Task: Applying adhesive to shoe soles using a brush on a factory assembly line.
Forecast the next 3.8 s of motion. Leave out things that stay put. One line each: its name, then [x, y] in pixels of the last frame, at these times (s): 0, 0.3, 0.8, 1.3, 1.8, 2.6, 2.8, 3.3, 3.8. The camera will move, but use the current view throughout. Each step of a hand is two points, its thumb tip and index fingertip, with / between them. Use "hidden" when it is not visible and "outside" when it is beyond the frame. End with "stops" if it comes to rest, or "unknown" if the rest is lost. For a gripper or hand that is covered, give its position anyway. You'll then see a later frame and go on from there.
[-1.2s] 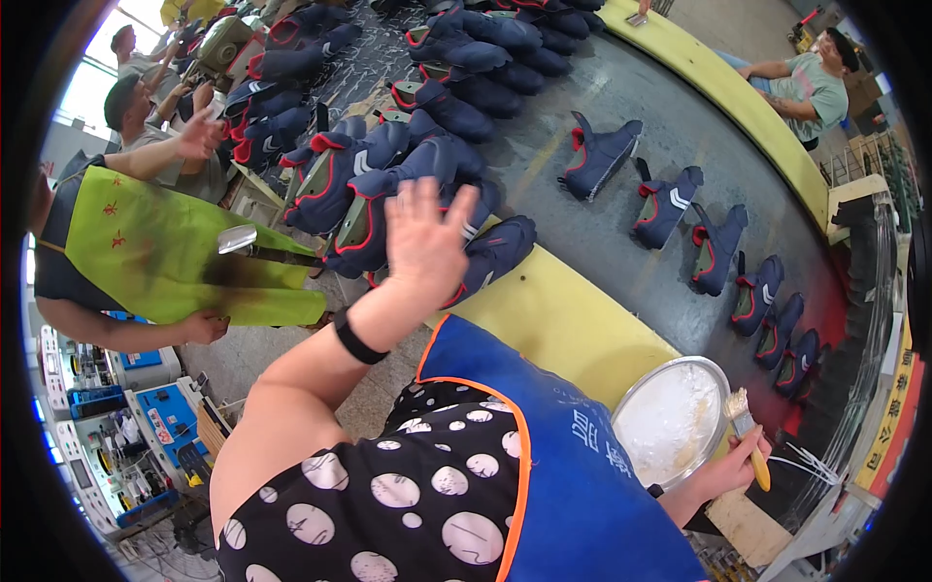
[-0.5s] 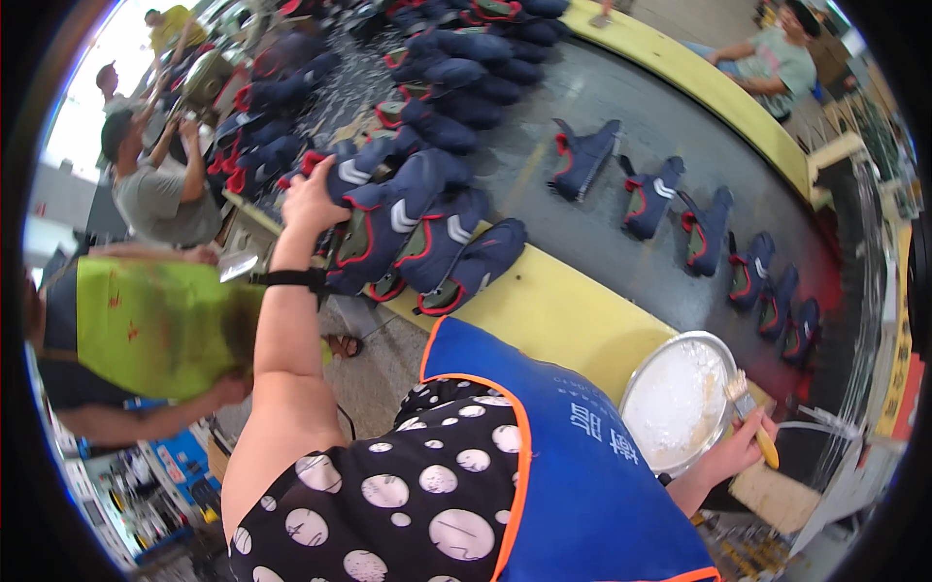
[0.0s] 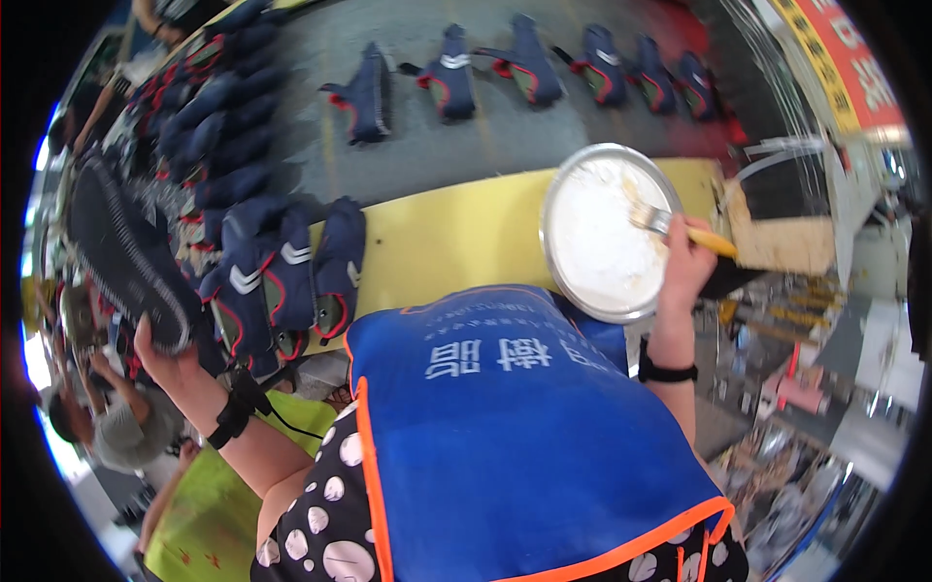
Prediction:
navy shoe with white chevrons and red trim: [128, 255] [331, 202] [515, 256] [528, 266] [524, 273] [533, 255] [538, 242] [540, 249] [528, 262]
yellow-handled glue brush: [680, 230] [616, 232] [665, 251] [638, 263] [648, 250] [655, 247] [636, 255] [655, 225] [665, 231]
left hand: [140, 318]/[150, 273] [317, 230]/[354, 215] [492, 263]/[496, 234] [512, 276]/[518, 244] [496, 283]/[513, 251] [501, 278]/[512, 224] [512, 268]/[519, 210] [498, 280]/[529, 203] [490, 275]/[513, 238]
right hand: [675, 216]/[674, 218] [606, 229]/[615, 231] [658, 243]/[661, 245] [614, 263]/[623, 254] [626, 250]/[636, 241] [641, 231]/[647, 246] [621, 235]/[627, 250] [647, 216]/[653, 232] [648, 220]/[658, 220]

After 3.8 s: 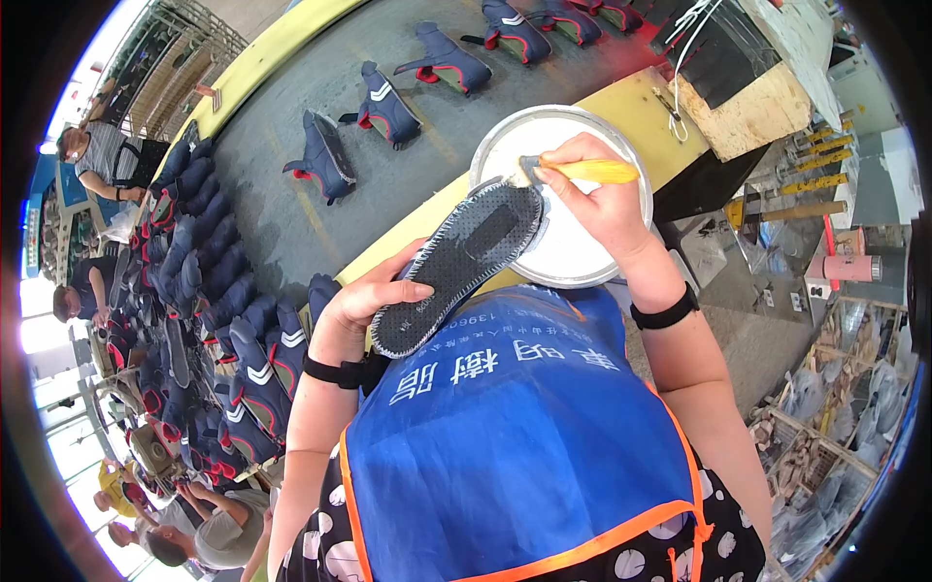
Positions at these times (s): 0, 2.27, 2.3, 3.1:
navy shoe with white chevrons and red trim: [459, 265] [361, 213] [352, 209] [298, 199]
yellow-handled glue brush: [571, 170] [442, 213] [442, 207] [565, 140]
left hand: [426, 292]/[449, 247] [346, 246]/[352, 212] [339, 243]/[348, 212] [311, 204]/[287, 200]
right hand: [548, 169]/[558, 163] [446, 218]/[384, 206] [448, 213]/[388, 201] [553, 130]/[559, 86]

